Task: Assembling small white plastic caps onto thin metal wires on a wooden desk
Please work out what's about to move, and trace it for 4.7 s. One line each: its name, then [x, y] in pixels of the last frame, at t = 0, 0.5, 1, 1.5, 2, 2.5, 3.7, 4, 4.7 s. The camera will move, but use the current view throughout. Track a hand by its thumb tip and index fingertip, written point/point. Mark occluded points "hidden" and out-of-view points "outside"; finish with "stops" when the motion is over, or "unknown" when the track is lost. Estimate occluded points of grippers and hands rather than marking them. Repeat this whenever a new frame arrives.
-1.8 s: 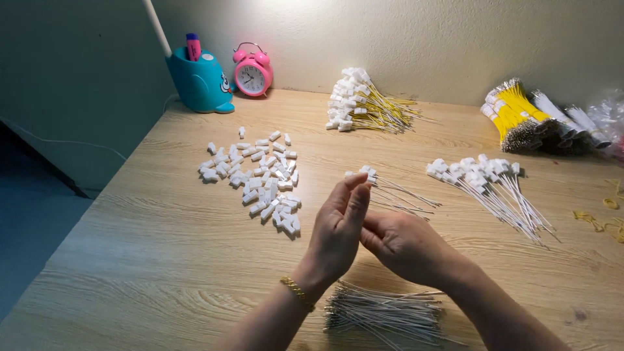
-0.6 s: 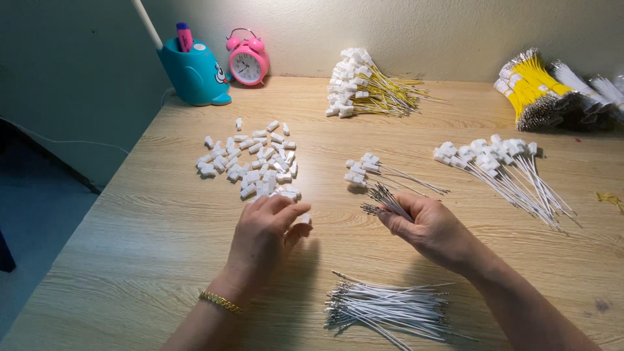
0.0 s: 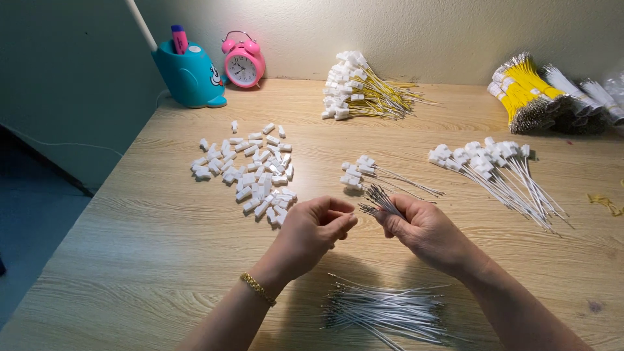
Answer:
bundle of thin white wires with metal tips: [384, 203] [388, 194] [388, 195] [386, 199] [378, 202] [475, 135] [392, 189] [387, 189] [397, 188]
left hand: [354, 220]/[354, 211] [363, 210]/[364, 205] [349, 202]/[356, 195] [352, 201]/[358, 197] [358, 201]/[361, 200] [349, 202]/[349, 188] [362, 199]/[364, 193] [366, 199]/[370, 200] [352, 197]/[359, 193]
right hand: [377, 212]/[380, 221] [378, 207]/[382, 215] [384, 206]/[391, 210] [381, 208]/[387, 212] [377, 211]/[378, 210] [460, 139]/[454, 149] [381, 203]/[382, 207] [375, 204]/[378, 208] [386, 201]/[396, 215]

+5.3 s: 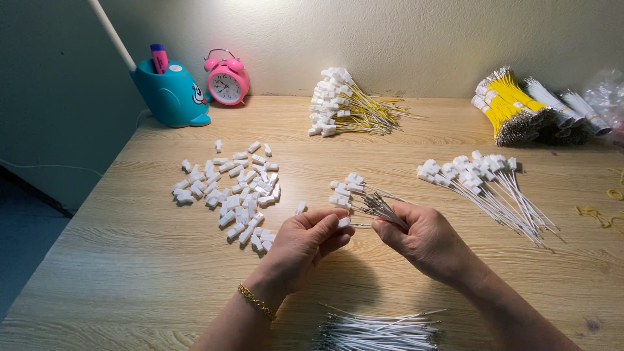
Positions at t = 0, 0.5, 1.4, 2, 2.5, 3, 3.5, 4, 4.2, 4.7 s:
bundle of thin white wires with metal tips: [384, 211] [386, 209] [381, 213] [374, 218] [374, 214] [373, 219] [370, 217] [384, 199] [378, 203] [374, 210]
small white plastic cap: [343, 222] [345, 224] [351, 228] [356, 231] [351, 228] [354, 231] [347, 228] [355, 225] stops
left hand: [335, 218]/[345, 214] [337, 220]/[341, 210] [345, 222]/[345, 211] [348, 225]/[347, 215] [347, 220]/[346, 210] [349, 224]/[347, 214] [317, 207]/[312, 190] [306, 208]/[307, 201] [342, 211]/[350, 202] [355, 219]/[358, 224]
right hand: [375, 224]/[393, 237] [375, 223]/[392, 237] [375, 231]/[378, 236] [373, 232]/[369, 235] [368, 227]/[365, 230] [368, 234]/[368, 236] [369, 227]/[367, 234] [376, 207]/[373, 216] [370, 212]/[377, 237] [365, 223]/[371, 236]

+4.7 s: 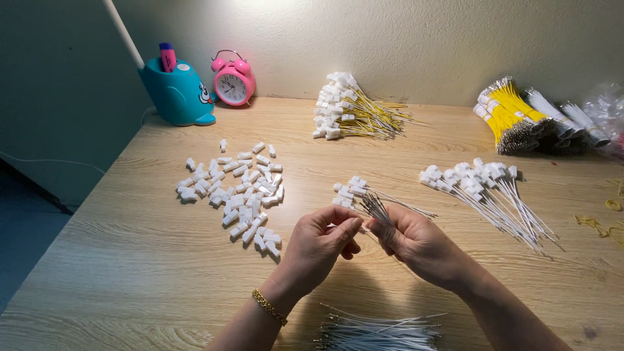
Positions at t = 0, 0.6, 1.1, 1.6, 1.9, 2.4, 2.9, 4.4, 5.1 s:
bundle of thin white wires with metal tips: [378, 212] [378, 208] [388, 207] [392, 207] [393, 207] [388, 210] [383, 216] [384, 206] [457, 170]
left hand: [359, 220]/[363, 225] [359, 218]/[361, 224] [348, 219]/[353, 209] [345, 215]/[351, 208] [342, 217]/[349, 211] [345, 221]/[349, 208] [347, 224]/[351, 213] [357, 224]/[358, 218] [346, 228]/[353, 237]
right hand: [370, 224]/[375, 237] [371, 222]/[384, 239] [377, 218]/[378, 230] [382, 219]/[385, 231] [382, 220]/[385, 231] [380, 221]/[398, 237] [379, 228]/[378, 223] [380, 217]/[388, 233] [443, 175]/[437, 184]

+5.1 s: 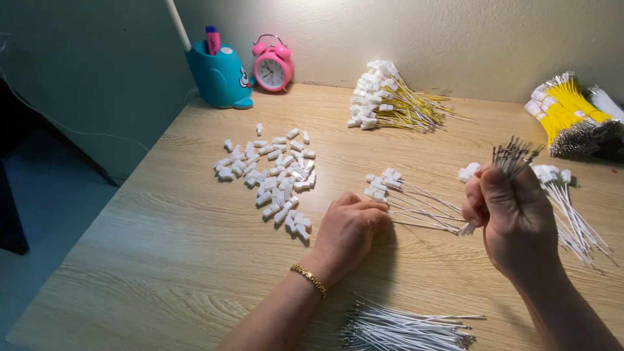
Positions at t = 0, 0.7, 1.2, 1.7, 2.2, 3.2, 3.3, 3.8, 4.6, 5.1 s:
bundle of thin white wires with metal tips: [509, 168] [468, 188] [421, 207] [418, 212] [420, 213] [423, 215] [419, 216] [419, 215] [417, 218] [410, 222]
small white plastic cap: hidden hidden hidden [382, 237] [376, 214] [381, 227] [382, 229] stops
left hand: [379, 220]/[386, 230] [303, 232]/[318, 230] [374, 226]/[374, 225] [388, 220]/[388, 220] [381, 219]/[380, 207] [377, 220]/[388, 216] [377, 220]/[387, 218] [380, 226]/[391, 220] [374, 221]/[389, 221] [378, 219]/[384, 220]
right hand: [492, 172]/[484, 181] [448, 199]/[445, 199] [407, 221]/[413, 236] [404, 223]/[407, 234] [409, 226]/[414, 234] [414, 229]/[416, 231] [413, 229]/[414, 233] [409, 228]/[429, 242] [409, 229]/[425, 244] [404, 232]/[403, 233]

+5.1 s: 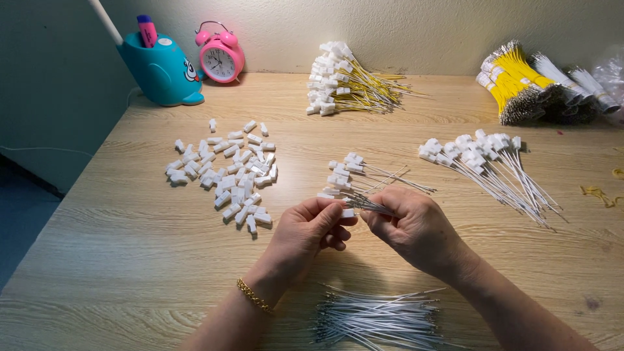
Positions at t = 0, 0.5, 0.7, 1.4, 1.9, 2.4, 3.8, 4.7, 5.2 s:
bundle of thin white wires with metal tips: [371, 204] [371, 203] [369, 204] [441, 146] [371, 195] [353, 178] [372, 187] stops
small white plastic cap: [348, 213] [347, 211] [350, 212] [333, 222] [333, 222] hidden hidden hidden hidden
small white plastic cap: hidden hidden hidden hidden hidden hidden [340, 213] [335, 197] [338, 196]
left hand: [340, 205]/[347, 206] [342, 204]/[347, 204] [345, 205]/[350, 209] [332, 201]/[329, 191] [269, 216]/[266, 214] [331, 188]/[333, 179] [337, 195]/[344, 199] [324, 191]/[324, 185] [329, 195]/[329, 186]
right hand: [366, 215]/[365, 216] [367, 212]/[365, 215] [360, 215]/[379, 231] [431, 158]/[423, 162] [370, 201]/[372, 218] [348, 183]/[348, 196] [355, 197]/[363, 203] [363, 200]/[366, 207] [364, 201]/[365, 205]

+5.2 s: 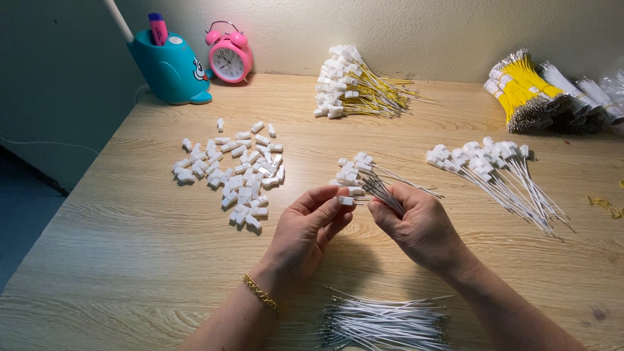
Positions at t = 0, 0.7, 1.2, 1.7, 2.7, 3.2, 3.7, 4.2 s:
bundle of thin white wires with metal tips: [383, 194] [373, 200] [372, 189] [373, 194] [382, 196] [377, 201] [372, 206] [369, 206]
small white plastic cap: hidden hidden hidden [327, 216] [345, 210] [343, 210] [347, 214] [346, 214]
left hand: [337, 199]/[338, 190] [348, 207]/[348, 197] [256, 224]/[257, 216] [328, 221]/[333, 210] [339, 208]/[344, 204] stops
right hand: [372, 205]/[374, 210] [369, 212]/[369, 215] [374, 198]/[370, 204] [369, 199]/[371, 216] [372, 210]/[374, 215] [378, 217]/[379, 218] [373, 218]/[372, 219] [370, 218]/[366, 216]

